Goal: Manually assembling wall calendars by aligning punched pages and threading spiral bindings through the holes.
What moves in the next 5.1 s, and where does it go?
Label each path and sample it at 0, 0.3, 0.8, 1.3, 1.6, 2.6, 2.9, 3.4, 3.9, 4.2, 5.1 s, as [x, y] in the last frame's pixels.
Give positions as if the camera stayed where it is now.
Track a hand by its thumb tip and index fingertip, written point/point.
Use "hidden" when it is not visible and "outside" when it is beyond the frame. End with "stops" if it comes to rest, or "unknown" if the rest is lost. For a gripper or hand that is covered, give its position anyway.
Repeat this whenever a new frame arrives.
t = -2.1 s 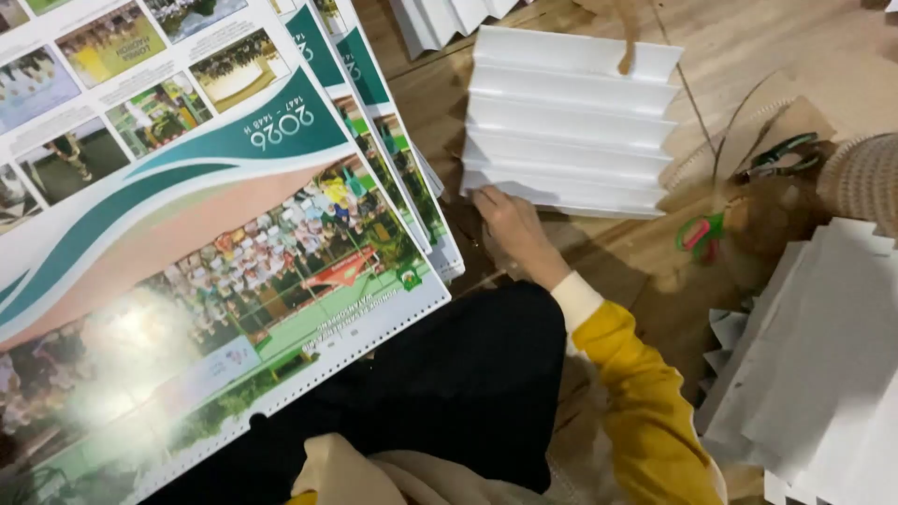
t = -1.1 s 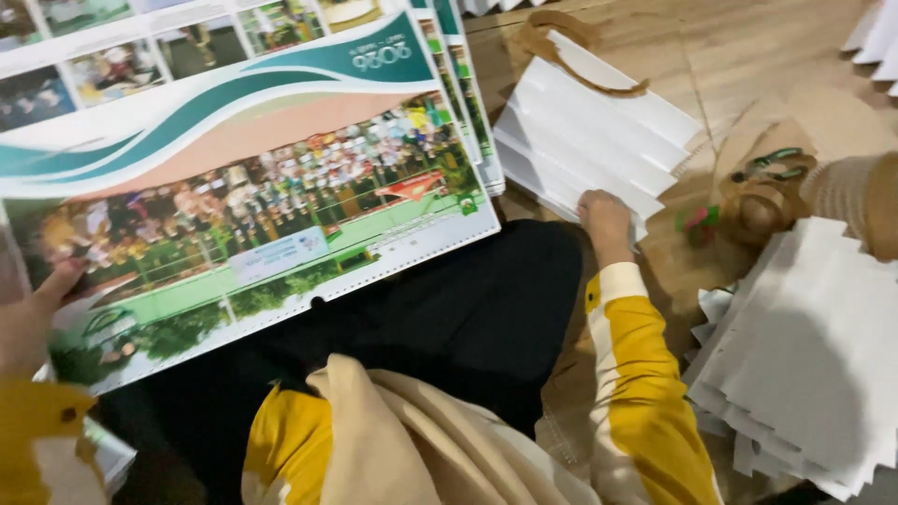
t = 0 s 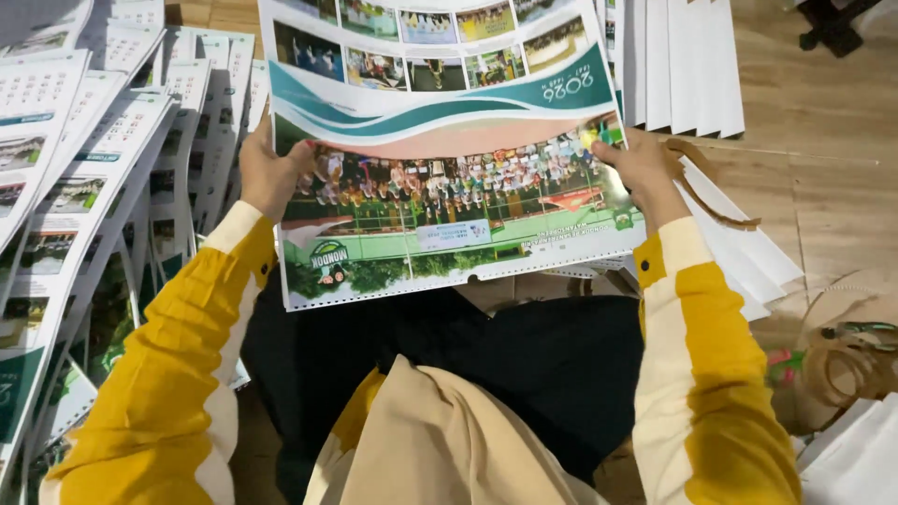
2026 calendar page set with group photo cover: [442, 119] [497, 76] [501, 92] [457, 154] [452, 163] [451, 175] [444, 176] [450, 169] stops
left hand: [313, 138]/[301, 117] [310, 37]/[297, 20] [338, 91]/[298, 53] [322, 192]/[312, 168] [318, 192]/[280, 174] [307, 266]/[280, 232] [310, 275]/[274, 234] [383, 309]/[385, 295] [421, 325]/[421, 310] [419, 326]/[421, 312] [431, 327]/[434, 314]
right hand: [584, 151]/[597, 145] [682, 51]/[696, 72] [635, 154]/[653, 146] [593, 210]/[609, 192] [591, 213]/[617, 200] [606, 273]/[622, 254] [663, 273]/[670, 262] [652, 304]/[662, 302] [649, 296]/[663, 295] [660, 284]/[669, 282] [763, 299]/[767, 293]

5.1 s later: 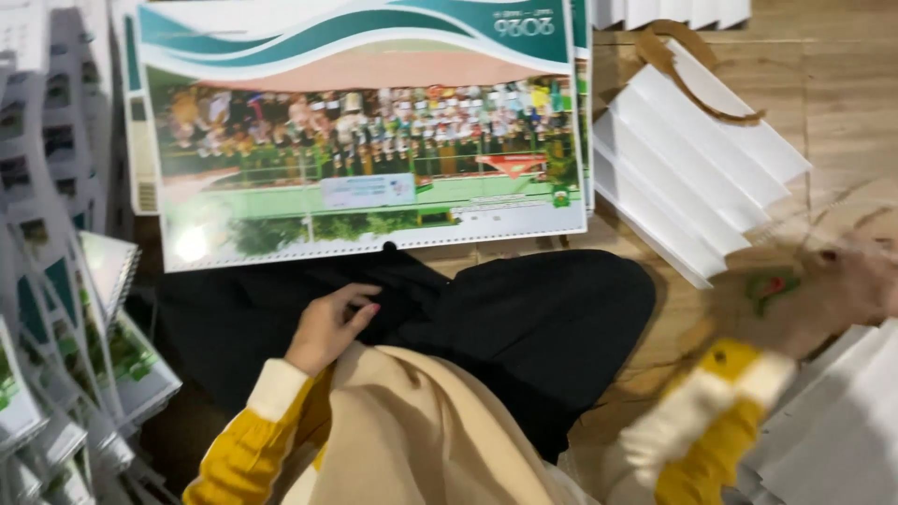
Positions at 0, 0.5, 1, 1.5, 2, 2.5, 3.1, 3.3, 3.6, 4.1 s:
2026 calendar page set with group photo cover: [362, 98] [362, 98] [362, 98] [362, 98] [362, 98] [362, 98] [362, 98] [362, 98] [362, 98] [370, 134]
white wire spiral binding: hidden [519, 281] [486, 288] [484, 265] [496, 246] [502, 247] [492, 245] stops
left hand: [374, 308]/[378, 291] [432, 291]/[437, 263] [410, 293]/[414, 274] [425, 275]/[421, 252] [432, 256]/[433, 247] [433, 253]/[434, 254] [431, 249]/[432, 254] [433, 248]/[433, 252] [432, 245]/[431, 248] [433, 241]/[421, 252]
right hand: [754, 241]/[759, 234] [546, 285]/[551, 264] [521, 298]/[517, 283] [516, 268]/[510, 251] [535, 239]/[523, 245] [539, 239]/[529, 256] [533, 232]/[524, 251] [533, 233]/[526, 252] [531, 234]/[528, 252] [546, 232]/[546, 245]

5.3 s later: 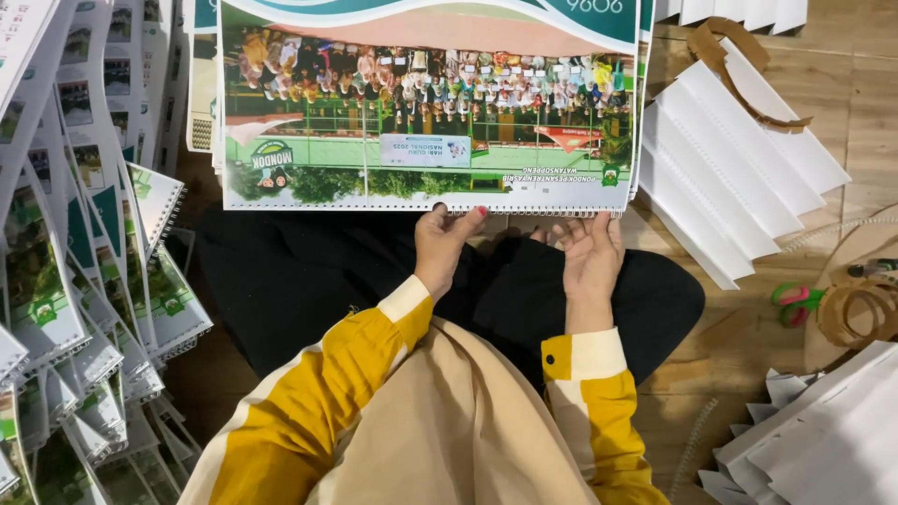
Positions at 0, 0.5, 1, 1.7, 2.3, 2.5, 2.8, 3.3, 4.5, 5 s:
2026 calendar page set with group photo cover: [428, 81] [425, 90] [462, 86] [475, 45] stops
white wire spiral binding: [536, 213] [534, 219] [581, 189] [605, 174] stops
white wire spiral binding: hidden hidden hidden hidden [550, 256] [506, 259] [459, 251] [410, 235] [405, 209] [407, 205]
left hand: [479, 207]/[462, 214] [472, 203]/[460, 221] [517, 185]/[512, 203] [465, 252]/[472, 251] [499, 296]/[493, 246] [447, 276]/[429, 233] [425, 275]/[420, 258] [373, 246]/[375, 237] [343, 215]/[344, 215] [342, 203]/[344, 211]
right hand: [607, 212]/[598, 205] [607, 208]/[600, 220] [708, 190]/[701, 186] [698, 205]/[713, 208] [559, 255]/[557, 249] [476, 252]/[475, 253] [437, 249]/[431, 249] [488, 228]/[477, 222] [458, 192]/[448, 208] [457, 187]/[453, 210]

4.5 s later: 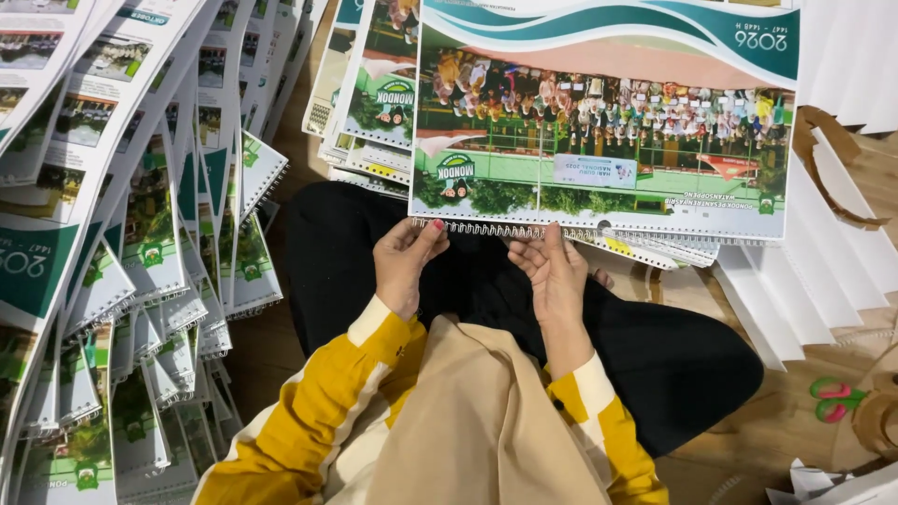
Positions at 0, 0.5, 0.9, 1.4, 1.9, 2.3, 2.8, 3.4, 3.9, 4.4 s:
2026 calendar page set with group photo cover: [606, 95] [606, 95] [606, 95] [606, 98] [604, 93] [597, 94] [594, 110] [598, 113] [529, 104] [488, 101]
white wire spiral binding: [696, 240] [696, 240] [696, 240] [698, 239] [695, 236] [691, 249] [689, 253] [689, 253] [587, 275] [474, 286]
white wire spiral binding: [498, 230] [500, 227] [503, 226] [499, 227] [497, 223] [493, 234] [493, 235] [492, 239] [386, 221] [311, 196]
left hand: [440, 224]/[437, 223] [440, 213]/[438, 220] [441, 211]/[442, 218] [442, 211]/[437, 213] [441, 211]/[437, 213] [438, 215]/[430, 217] [433, 223]/[429, 228] [433, 221]/[430, 223] [436, 221]/[434, 226] [380, 214]/[348, 209]
right hand: [553, 225]/[537, 237] [553, 220]/[541, 240] [555, 222]/[544, 241] [555, 220]/[539, 237] [553, 218]/[542, 233] [550, 231]/[554, 244] [548, 236]/[551, 242] [572, 235]/[570, 248] [697, 295]/[681, 282] [574, 310]/[574, 294]

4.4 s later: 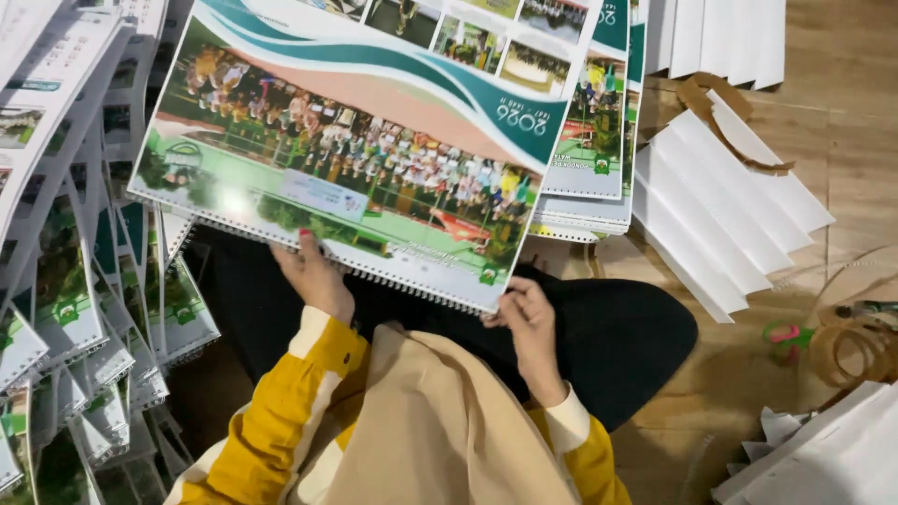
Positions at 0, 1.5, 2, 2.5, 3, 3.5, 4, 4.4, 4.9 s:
2026 calendar page set with group photo cover: [281, 110] [281, 110] [281, 110] [444, 76] [444, 76] [441, 85] [441, 87] [441, 86] [417, 79]
right hand: [504, 296]/[504, 281] [563, 222]/[561, 210] [629, 208]/[631, 198] [639, 193]/[640, 184] [664, 184]/[658, 162] [624, 199]/[619, 193] [630, 195]/[629, 187] [646, 183]/[645, 169] [645, 190]/[648, 171]

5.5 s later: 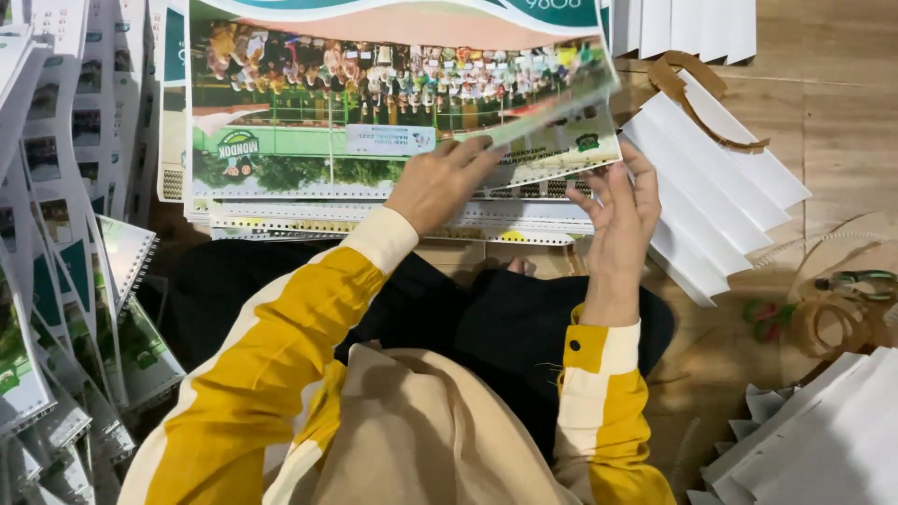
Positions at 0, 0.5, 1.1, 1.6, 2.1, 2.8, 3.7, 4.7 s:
2026 calendar page set with group photo cover: [400, 77] [365, 78] [403, 82] [243, 36] [400, 176] [399, 90] [398, 87] [411, 176]
left hand: [474, 174]/[498, 150] [361, 79]/[365, 62] [498, 193]/[501, 172] [382, 14]/outside [490, 404]/[516, 335] [450, 179]/[520, 185] [466, 200]/[469, 175] [484, 361]/[556, 413]
right hand: [612, 167]/[622, 149] [584, 198]/[606, 179] [634, 166]/[621, 153] [636, 182]/[596, 164] [576, 244]/[580, 211] [648, 103]/[616, 109] [608, 191]/[595, 186] [592, 212]/[584, 205]

